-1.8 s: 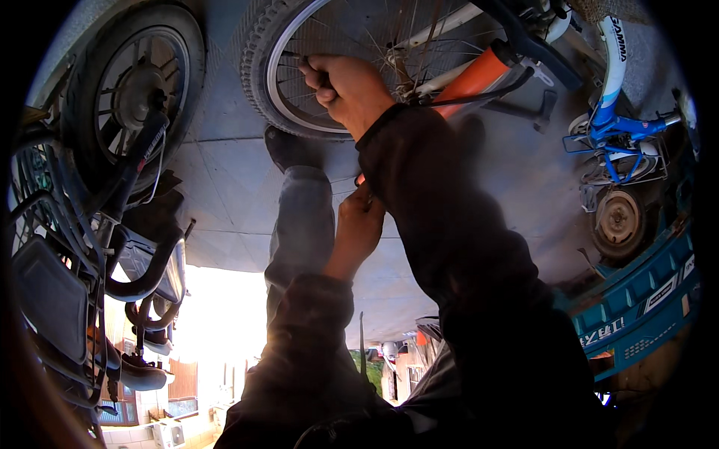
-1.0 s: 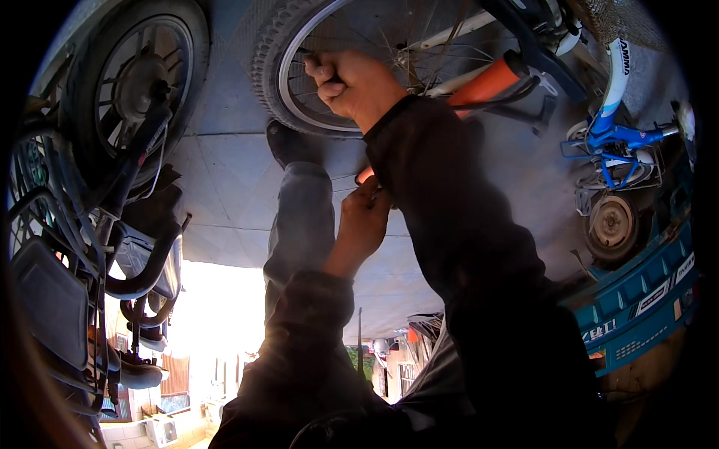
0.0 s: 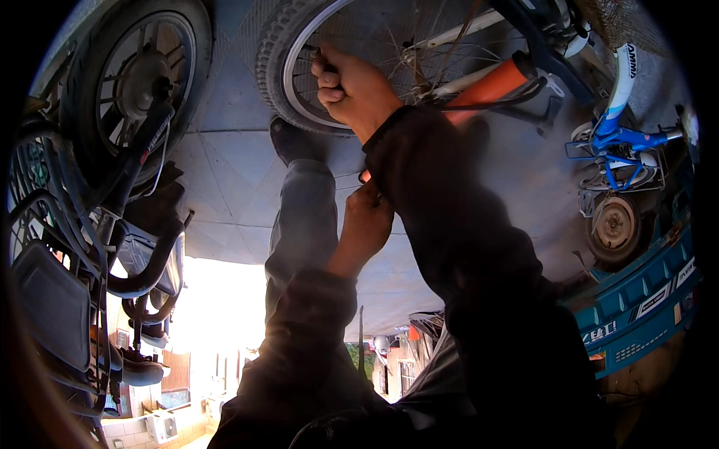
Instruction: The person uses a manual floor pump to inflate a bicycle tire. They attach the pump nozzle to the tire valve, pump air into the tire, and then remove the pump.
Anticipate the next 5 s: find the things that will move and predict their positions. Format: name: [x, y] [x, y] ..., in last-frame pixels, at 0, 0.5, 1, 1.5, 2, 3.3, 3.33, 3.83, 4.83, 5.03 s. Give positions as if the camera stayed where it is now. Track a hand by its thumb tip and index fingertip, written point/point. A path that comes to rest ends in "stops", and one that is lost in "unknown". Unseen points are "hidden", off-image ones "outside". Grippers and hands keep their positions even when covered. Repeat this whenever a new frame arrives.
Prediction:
left hand: [390, 194]/[392, 184] [388, 197]/[392, 185] [390, 196]/[394, 184] [391, 194]/[393, 184] [392, 197]/[394, 189] [387, 195]/[390, 185] [387, 196]/[390, 186] [388, 196]/[391, 189] [387, 192]/[369, 172] [380, 197]/[365, 176]
right hand: [327, 43]/[320, 57] [334, 43]/[322, 57] [330, 46]/[324, 57] [323, 48]/[321, 57] [328, 45]/[322, 56] [327, 47]/[322, 58] [326, 47]/[322, 57] [327, 45]/[322, 56] [317, 47]/[307, 55] [310, 48]/[303, 56]

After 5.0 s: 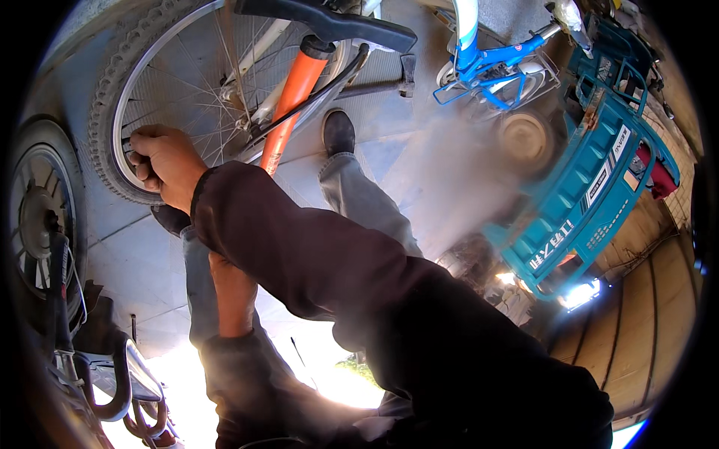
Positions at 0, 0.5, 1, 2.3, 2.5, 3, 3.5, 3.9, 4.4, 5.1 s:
orange floor pump with black handle and hose: [292, 98] [292, 98] [292, 98] [292, 98] [292, 98] [292, 98] [292, 98] [292, 98] [292, 98] [283, 128]
left hand: [252, 237]/[235, 222] [256, 236]/[242, 219] [259, 239]/[256, 232] [250, 243]/[256, 234] [249, 241]/[253, 232] [251, 243]/[254, 235] [253, 239]/[256, 231] [250, 236]/[252, 221] [250, 230]/[250, 215] [248, 227]/[255, 221]
right hand: [138, 132]/[135, 143] [143, 125]/[138, 140] [150, 124]/[147, 137] [149, 127]/[147, 136] [147, 124]/[144, 134] [150, 124]/[147, 134] [148, 126]/[146, 137] [151, 127]/[149, 131] [147, 130]/[145, 135] [277, 76]/[294, 87]

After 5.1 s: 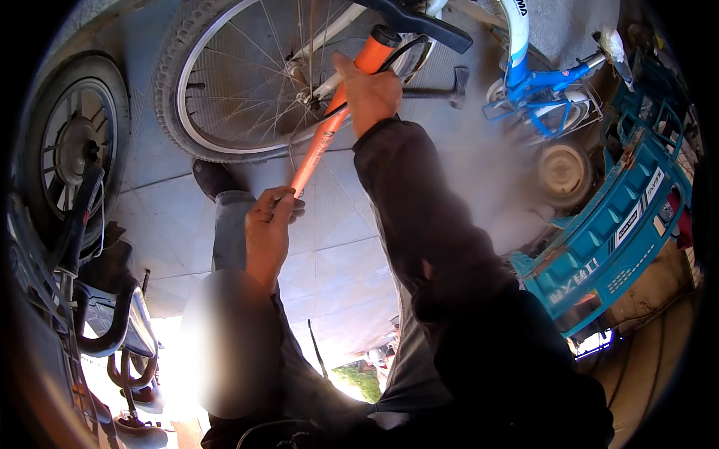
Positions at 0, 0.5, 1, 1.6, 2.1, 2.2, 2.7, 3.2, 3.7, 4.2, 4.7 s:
orange floor pump with black handle and hose: [339, 107] [388, 191] [497, 278] [586, 363] outside outside outside hidden hidden hidden hidden
left hand: [288, 196]/[295, 193] [279, 219]/[283, 218] [423, 279]/[407, 268] [529, 365]/[528, 340] [460, 417]/[447, 414] [453, 417]/[445, 413] outside unknown
right hand: [339, 61]/[352, 74] [377, 153]/[383, 150] [417, 268]/[426, 245] [493, 322]/[498, 308] [419, 394]/[422, 397] [414, 393]/[415, 396] [455, 374]/[460, 360] [500, 262]/[498, 245] [460, 260]/[458, 248] [424, 278]/[422, 274] [421, 269]/[415, 268]

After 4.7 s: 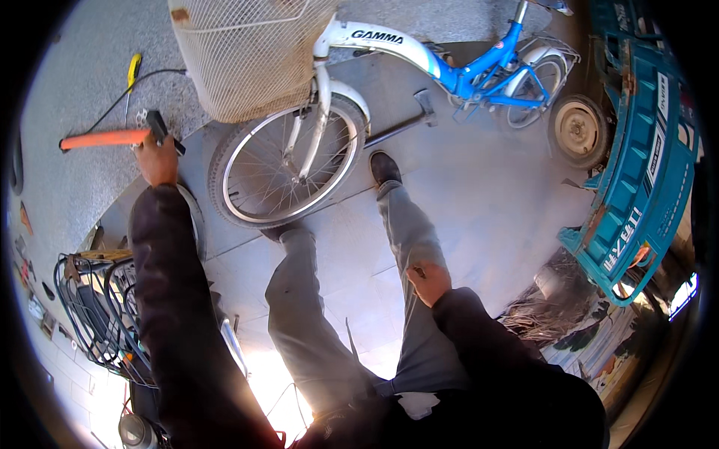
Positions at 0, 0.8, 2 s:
orange floor pump with black handle and hose: [116, 138] [141, 141] [141, 141]
left hand: [169, 136]/[154, 132] [344, 268]/[334, 259] [454, 169]/[418, 150]
right hand: [410, 270]/[410, 270] [496, 232]/[489, 231] [540, 213]/[536, 214]

